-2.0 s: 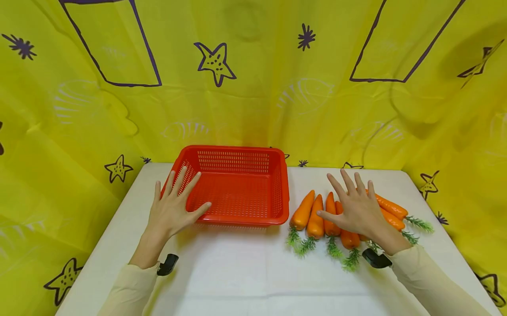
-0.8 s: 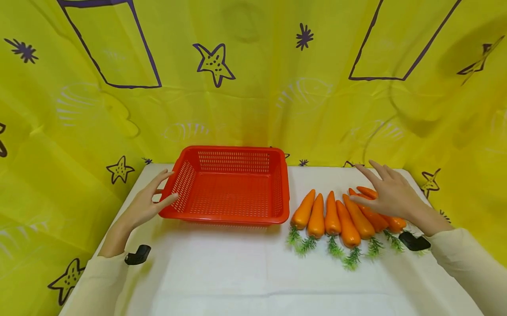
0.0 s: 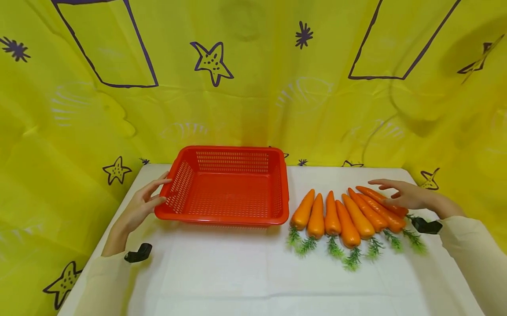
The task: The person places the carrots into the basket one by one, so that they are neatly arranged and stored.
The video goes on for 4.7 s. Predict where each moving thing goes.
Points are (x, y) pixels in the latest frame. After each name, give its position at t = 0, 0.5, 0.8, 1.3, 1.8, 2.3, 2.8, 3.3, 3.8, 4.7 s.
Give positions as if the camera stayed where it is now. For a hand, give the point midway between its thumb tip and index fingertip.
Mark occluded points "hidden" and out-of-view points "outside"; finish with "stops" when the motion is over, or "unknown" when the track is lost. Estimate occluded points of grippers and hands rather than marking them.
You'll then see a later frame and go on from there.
orange toy carrot with green leaves: (382, 200) (388, 199) (393, 198) (389, 198) (386, 182) (367, 165) (305, 153) (237, 164) (203, 180) (192, 191)
right hand: (378, 193) (385, 197) (385, 197) (382, 194) (383, 175) (367, 156) (306, 145) (238, 157) (202, 173) (191, 183)

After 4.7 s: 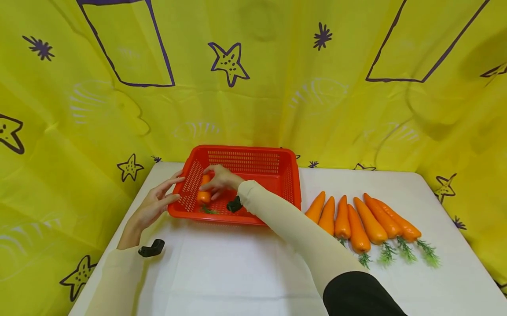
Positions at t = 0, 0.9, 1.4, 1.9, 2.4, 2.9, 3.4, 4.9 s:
right hand: (203, 182) (210, 183) (226, 180) (272, 172) (345, 169) (386, 179) (399, 199) (396, 215)

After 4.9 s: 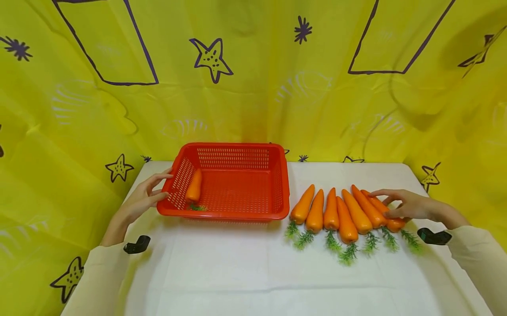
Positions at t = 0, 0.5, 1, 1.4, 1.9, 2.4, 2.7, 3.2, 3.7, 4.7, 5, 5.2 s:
orange toy carrot with green leaves: (384, 212) (391, 200) (392, 191) (389, 183) (358, 164) (315, 155) (281, 156) (239, 168) (221, 177) (206, 187) stops
right hand: (382, 206) (389, 194) (391, 184) (389, 176) (358, 157) (313, 146) (279, 149) (236, 161) (218, 171) (204, 179) stops

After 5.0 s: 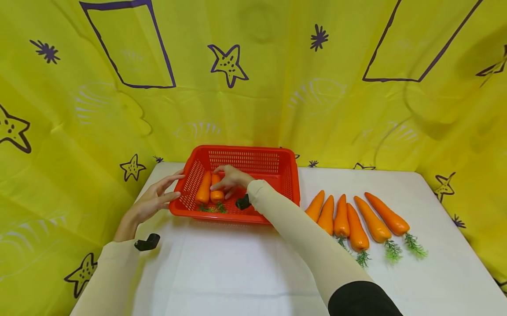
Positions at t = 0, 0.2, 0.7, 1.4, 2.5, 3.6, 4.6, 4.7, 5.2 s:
right hand: (215, 181) (216, 182) (225, 177) (259, 170) (377, 177) (386, 203) (385, 208) stops

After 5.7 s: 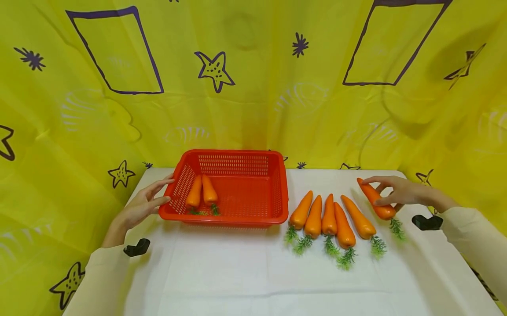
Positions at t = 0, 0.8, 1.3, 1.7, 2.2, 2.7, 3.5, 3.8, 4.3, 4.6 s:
orange toy carrot with green leaves: (377, 200) (381, 166) (358, 161) (325, 157) (283, 158) (246, 164) (221, 186) (219, 189) stops
right hand: (373, 194) (382, 160) (359, 155) (326, 151) (281, 152) (243, 160) (218, 180) (215, 185) stops

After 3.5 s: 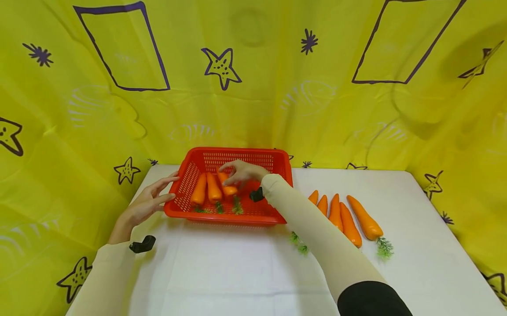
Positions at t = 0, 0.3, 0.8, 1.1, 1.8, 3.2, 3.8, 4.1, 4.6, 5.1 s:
right hand: (223, 179) (220, 183) (221, 185) (221, 185) (224, 185) (314, 173) (355, 179) (363, 181) (367, 198) (365, 208)

